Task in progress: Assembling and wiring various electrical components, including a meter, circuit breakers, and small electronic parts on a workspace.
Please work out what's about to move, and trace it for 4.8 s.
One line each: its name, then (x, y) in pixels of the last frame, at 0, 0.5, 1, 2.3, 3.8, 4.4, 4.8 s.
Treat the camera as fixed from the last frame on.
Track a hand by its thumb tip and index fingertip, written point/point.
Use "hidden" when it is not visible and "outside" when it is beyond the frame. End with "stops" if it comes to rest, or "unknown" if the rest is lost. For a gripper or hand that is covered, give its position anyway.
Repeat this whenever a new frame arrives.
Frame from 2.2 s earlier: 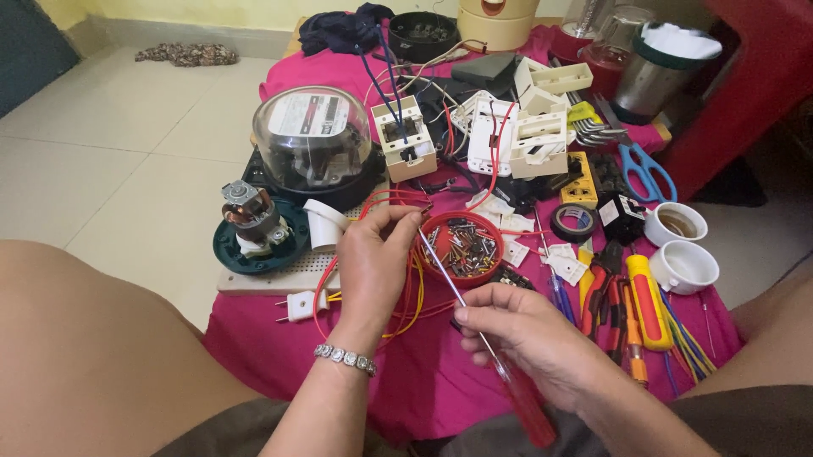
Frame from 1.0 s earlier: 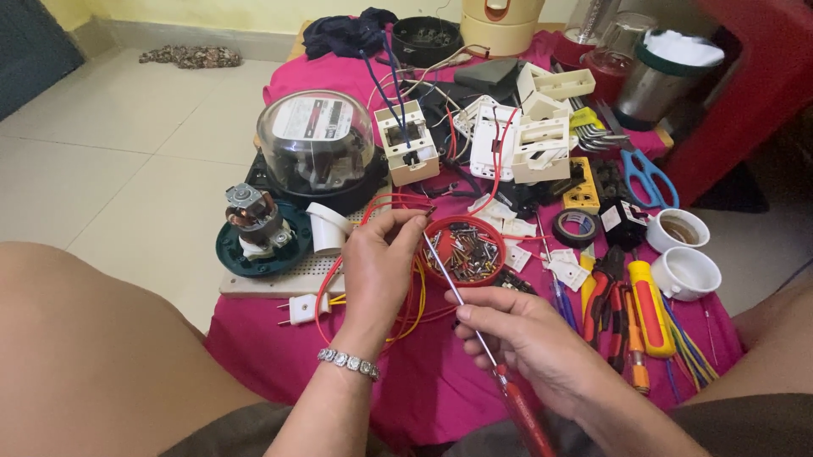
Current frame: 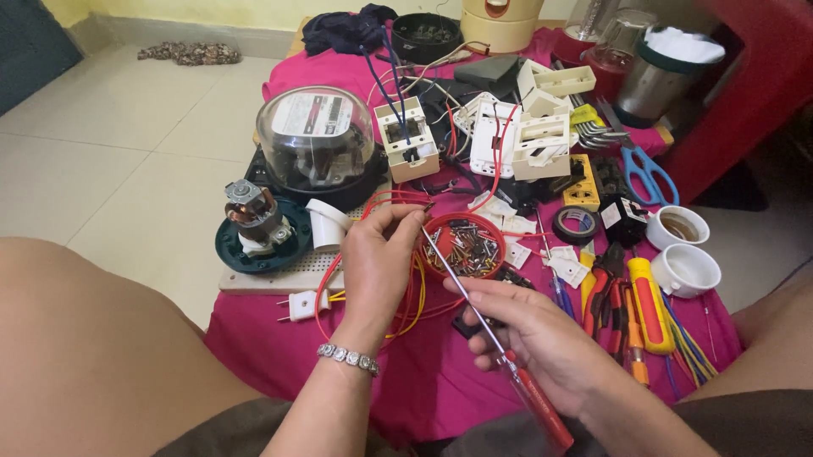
red-handled screwdriver: (500, 348) (502, 348) (505, 343) (504, 267) stops
small metal terminal with screw: (422, 222) (423, 223) (423, 224) (461, 227) stops
left hand: (417, 217)/(421, 215) (417, 216)/(422, 216) (420, 217)/(423, 215) (455, 227)/(449, 219) (449, 224)/(449, 220) (453, 226)/(457, 225) (453, 225)/(459, 225)
right hand: (479, 298)/(451, 286) (475, 298)/(453, 291) (476, 299)/(459, 292) (461, 238)/(461, 229) (463, 233)/(461, 225) (468, 228)/(467, 223) (470, 230)/(468, 223)

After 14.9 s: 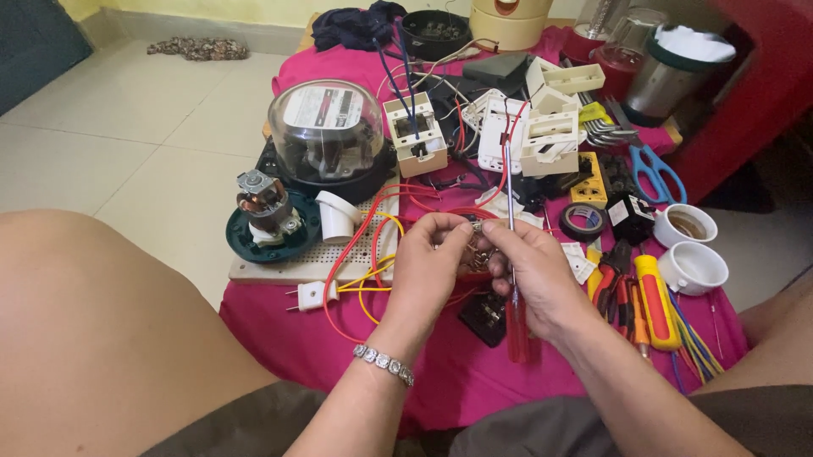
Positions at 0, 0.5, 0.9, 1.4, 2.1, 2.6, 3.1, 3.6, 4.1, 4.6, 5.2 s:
red-handled screwdriver: (513, 261) (516, 261) (516, 260) (516, 262) (525, 258) (523, 262) (533, 251) (538, 252) (534, 252) (529, 256) (515, 262)
small metal terminal with screw: (476, 226) (481, 225) (482, 225) (483, 225) (496, 218) (493, 221) (506, 214) (512, 212) (506, 215) (496, 218) (486, 230)
left hand: (465, 231)/(465, 226) (458, 229)/(457, 223) (435, 255)/(428, 234) (410, 247)/(411, 229) (431, 259)/(419, 248) (428, 281)/(421, 274) (422, 276)/(416, 253) (438, 246)/(426, 247) (450, 227)/(446, 225) (457, 246)/(461, 234) (460, 238)/(464, 240)
right hand: (487, 224)/(481, 229) (490, 222)/(486, 227) (492, 222)/(487, 227) (491, 222)/(487, 228) (502, 216)/(499, 224) (501, 220)/(498, 227) (515, 214)/(512, 223) (519, 214)/(515, 219) (514, 213)/(512, 221) (503, 213)/(500, 223) (493, 223)/(485, 231)

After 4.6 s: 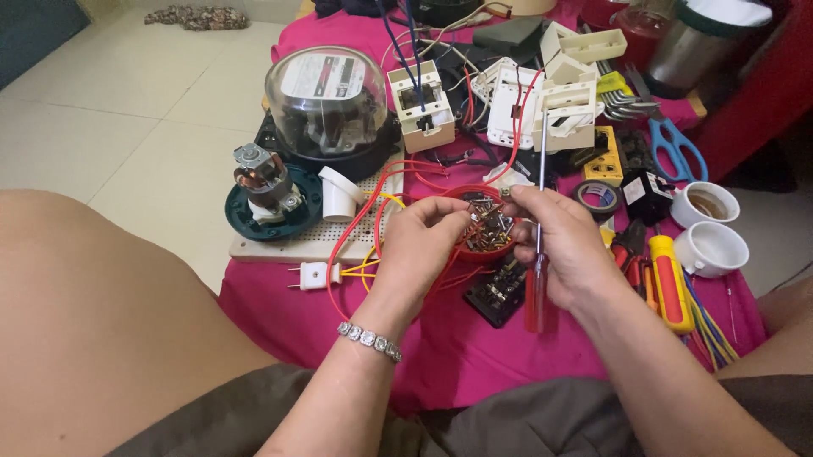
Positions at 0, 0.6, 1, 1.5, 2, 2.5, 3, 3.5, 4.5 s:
red-handled screwdriver: (540, 231) (525, 238) (523, 243) (523, 248) (524, 243) (535, 207) (534, 206) (535, 207) (528, 240)
small metal terminal with screw: (506, 192) (495, 205) (488, 207) (486, 213) (494, 207) (491, 189) (488, 190) (491, 190) (492, 206)
left hand: (465, 221)/(469, 208) (468, 213)/(471, 215) (466, 212)/(470, 218) (464, 225)/(467, 216) (473, 224)/(471, 212) (460, 210)/(466, 197) (466, 205)/(472, 184) (472, 204)/(486, 187) (475, 219)/(479, 213)
right hand: (513, 186)/(510, 197) (503, 197)/(494, 206) (498, 205)/(491, 213) (497, 206)/(491, 216) (503, 203)/(498, 215) (509, 186)/(494, 179) (508, 186)/(496, 186) (510, 188)/(499, 192) (502, 201)/(496, 208)

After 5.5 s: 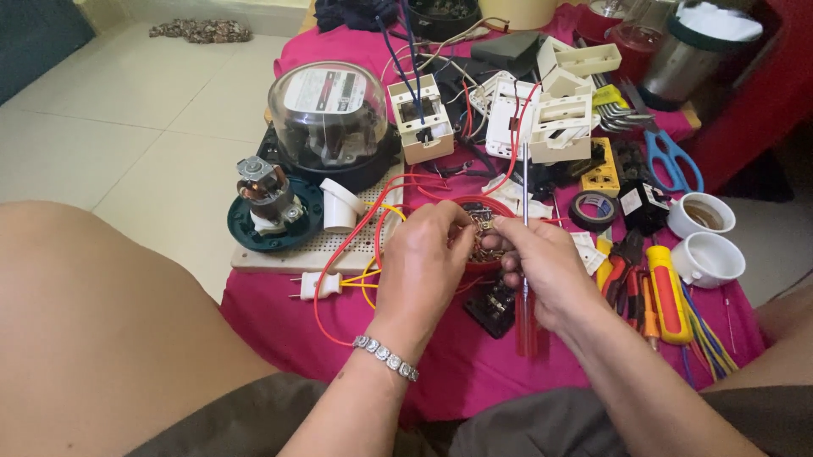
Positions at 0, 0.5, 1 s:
left hand: (470, 233)/(468, 228) (462, 229)/(460, 233) (471, 245)/(467, 246)

